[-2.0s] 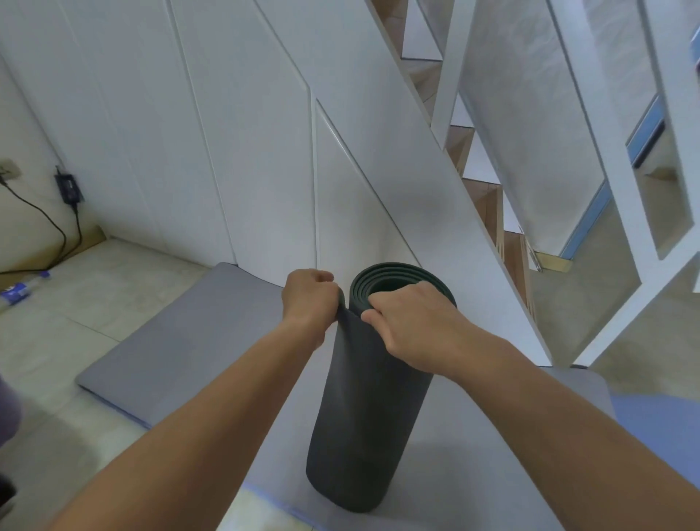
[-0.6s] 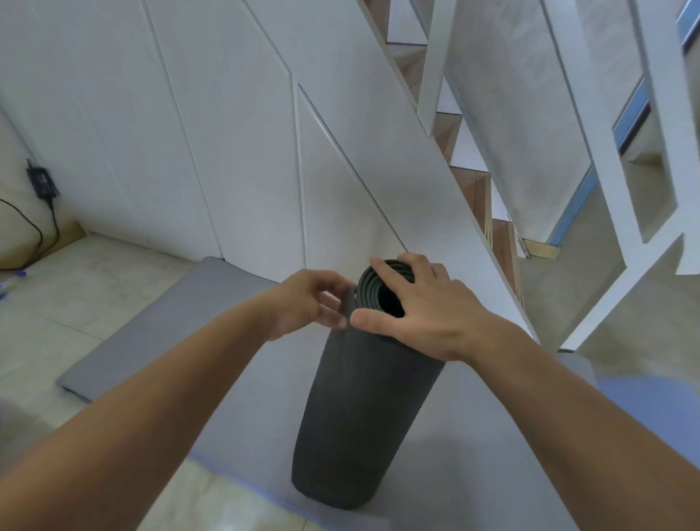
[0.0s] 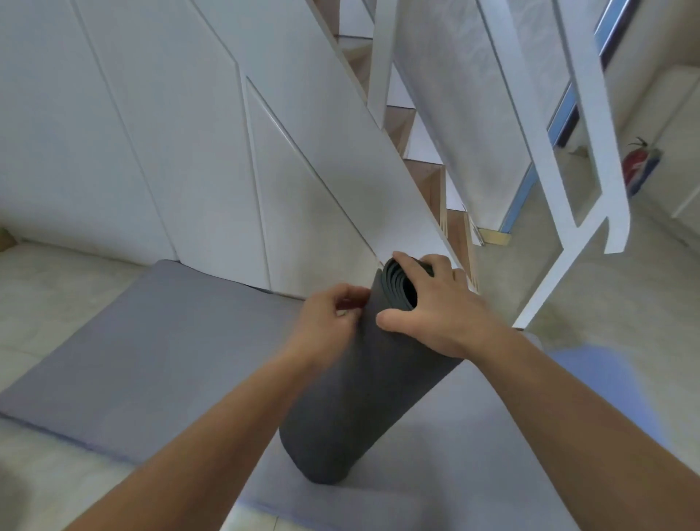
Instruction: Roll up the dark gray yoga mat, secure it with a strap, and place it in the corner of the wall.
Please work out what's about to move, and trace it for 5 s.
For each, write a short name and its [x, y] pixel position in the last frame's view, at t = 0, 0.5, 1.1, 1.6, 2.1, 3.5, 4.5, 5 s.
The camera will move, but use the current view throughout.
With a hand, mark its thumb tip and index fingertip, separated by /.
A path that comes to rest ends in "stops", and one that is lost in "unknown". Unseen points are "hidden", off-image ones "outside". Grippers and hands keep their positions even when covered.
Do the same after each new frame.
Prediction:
dark gray rolled yoga mat: [370, 378] [583, 462] [542, 524] outside [554, 508] [398, 400] stops
black strap: hidden hidden outside outside outside [432, 414] [424, 414] [425, 421]
left hand: [362, 315]/[373, 294] outside/[611, 411] outside outside outside [423, 379]/[401, 375] [391, 368]/[377, 350] [388, 367]/[388, 365]
right hand: [377, 315]/[393, 249] [649, 462]/[652, 411] outside outside outside [416, 376]/[421, 380] [459, 510]/[459, 515] [449, 522]/[457, 527]

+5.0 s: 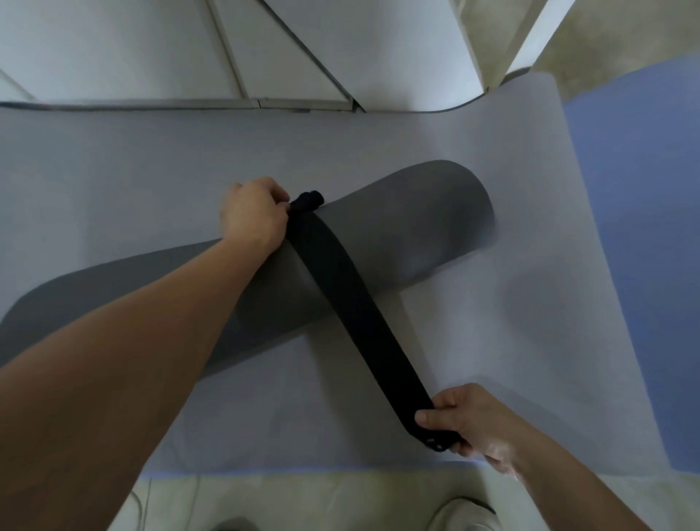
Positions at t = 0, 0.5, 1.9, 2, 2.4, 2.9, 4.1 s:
dark gray rolled yoga mat: [257, 285] [257, 285] [257, 304] [257, 304] [248, 307] [236, 298] [244, 292]
black strap: [350, 298] [361, 303] [340, 304] [340, 299] [327, 311] [303, 282] [240, 309]
left hand: [281, 198]/[282, 194] [338, 204]/[300, 228] [325, 333]/[317, 225] [322, 314]/[315, 219] [308, 315]/[303, 233] [302, 311]/[304, 231] [242, 330]/[258, 263]
right hand: [415, 423]/[429, 429] [434, 424]/[427, 421] [364, 330]/[384, 316] [340, 311]/[370, 333] [305, 241]/[312, 207] [330, 333]/[344, 292] [423, 179]/[366, 209]

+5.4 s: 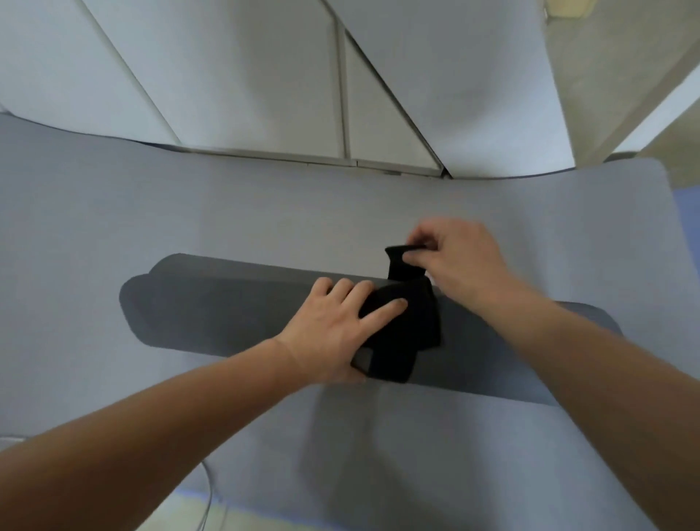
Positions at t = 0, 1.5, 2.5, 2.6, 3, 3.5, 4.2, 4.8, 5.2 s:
dark gray rolled yoga mat: [372, 328] [365, 340] [359, 347] [356, 349] [355, 352] [358, 352] [360, 350] [367, 342] [360, 349]
black strap: [402, 320] [403, 348] [403, 293] [399, 289] [401, 324] [406, 345] [403, 353] [410, 330] [410, 330]
left hand: [367, 378]/[392, 295] [385, 334]/[402, 309] [382, 397]/[399, 343] [379, 392]/[395, 353] [390, 366]/[377, 350] [395, 340]/[389, 341] [395, 340]/[389, 323] [390, 386]/[379, 286] [361, 372]/[347, 301]
right hand: [404, 254]/[404, 247] [415, 359]/[419, 352] [402, 214]/[394, 210] [395, 203]/[392, 201] [400, 257]/[402, 259] [396, 281]/[413, 272] [398, 306]/[388, 288] [472, 364]/[494, 326] [486, 358]/[511, 368]

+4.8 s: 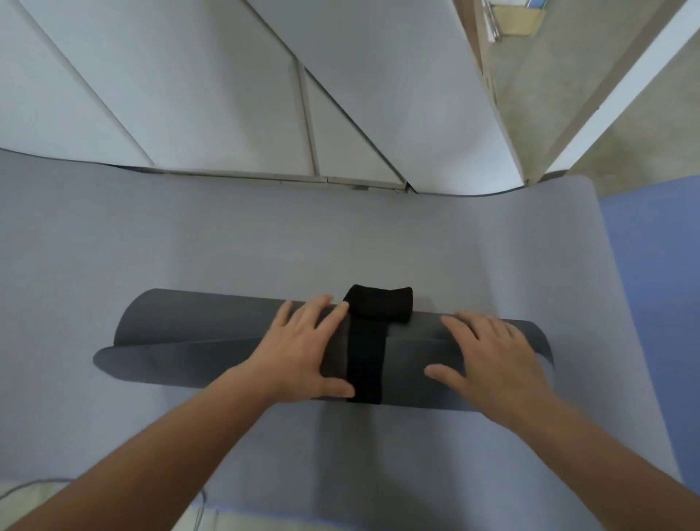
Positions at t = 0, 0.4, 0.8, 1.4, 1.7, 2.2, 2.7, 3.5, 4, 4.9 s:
dark gray rolled yoga mat: [334, 350] [329, 357] [335, 358] [332, 355] [331, 339] [338, 293] [332, 292] [342, 298] [339, 297] [341, 290]
black strap: [370, 334] [370, 334] [366, 340] [361, 338] [364, 329] [366, 289] [367, 274] [374, 286] [363, 294] [353, 300]
left hand: [353, 389]/[344, 299] [330, 378]/[318, 313] [336, 372]/[317, 311] [334, 366]/[318, 309] [339, 313]/[324, 288] [339, 307]/[336, 270] [366, 292]/[347, 286] [354, 302]/[351, 289] [350, 312]/[349, 315] [346, 322]/[338, 317]
right hand: [423, 365]/[446, 329] [439, 358]/[460, 365] [364, 334]/[385, 329] [362, 327]/[382, 318] [372, 401]/[386, 392] [381, 301]/[383, 302] [425, 282]/[430, 262] [406, 301]/[416, 283] [407, 288]/[414, 265] [403, 343]/[408, 255]

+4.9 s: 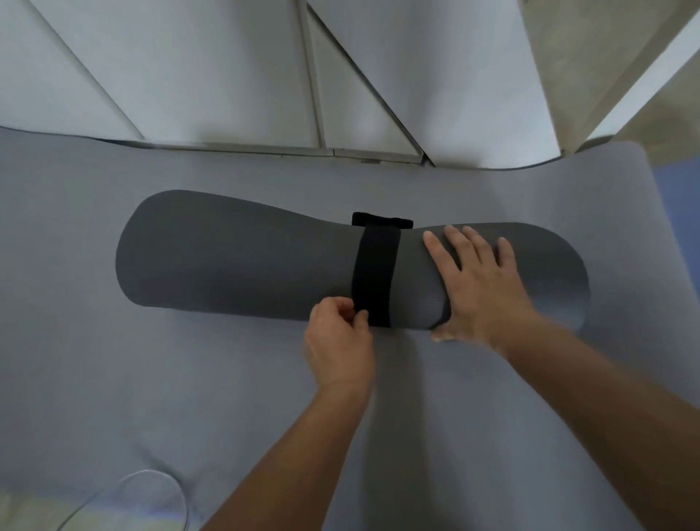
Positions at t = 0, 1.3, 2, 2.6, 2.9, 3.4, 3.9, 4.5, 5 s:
dark gray rolled yoga mat: [352, 272] [362, 299] [287, 288] hidden hidden hidden hidden hidden hidden
black strap: [375, 268] [371, 297] hidden hidden hidden hidden hidden hidden hidden
left hand: [358, 308]/[349, 303] [333, 321]/[332, 320] outside/[92, 259] unknown
right hand: [426, 333]/[432, 229] [431, 370]/[438, 278] [459, 451]/[470, 325] unknown

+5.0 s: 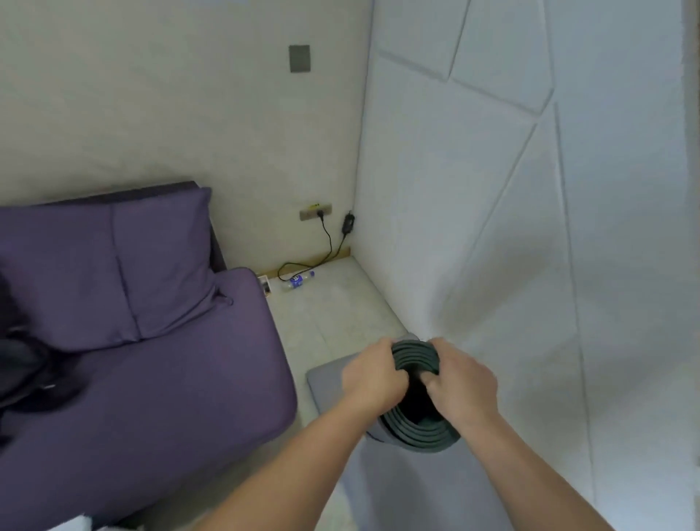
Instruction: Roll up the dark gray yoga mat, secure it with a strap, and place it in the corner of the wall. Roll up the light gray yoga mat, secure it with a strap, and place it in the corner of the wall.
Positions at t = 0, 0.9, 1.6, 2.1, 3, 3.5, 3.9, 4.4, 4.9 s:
dark gray rolled yoga mat: [416, 403] [343, 259] [355, 223] [360, 234] [353, 223] [355, 222] [350, 224] stops
left hand: [398, 368]/[396, 350] [323, 200]/[319, 196] [326, 174]/[324, 170] [340, 194]/[335, 193] [346, 189]/[340, 191] [349, 183]/[343, 189] [324, 183]/[324, 185] [304, 186]/[306, 190] [341, 207]/[343, 209]
right hand: [425, 367]/[425, 350] [329, 198]/[333, 190] [332, 169]/[331, 163] [344, 189]/[341, 185] [351, 201]/[347, 189] [354, 199]/[354, 196] [337, 184]/[337, 181] [328, 175]/[329, 175] [374, 223]/[375, 223]

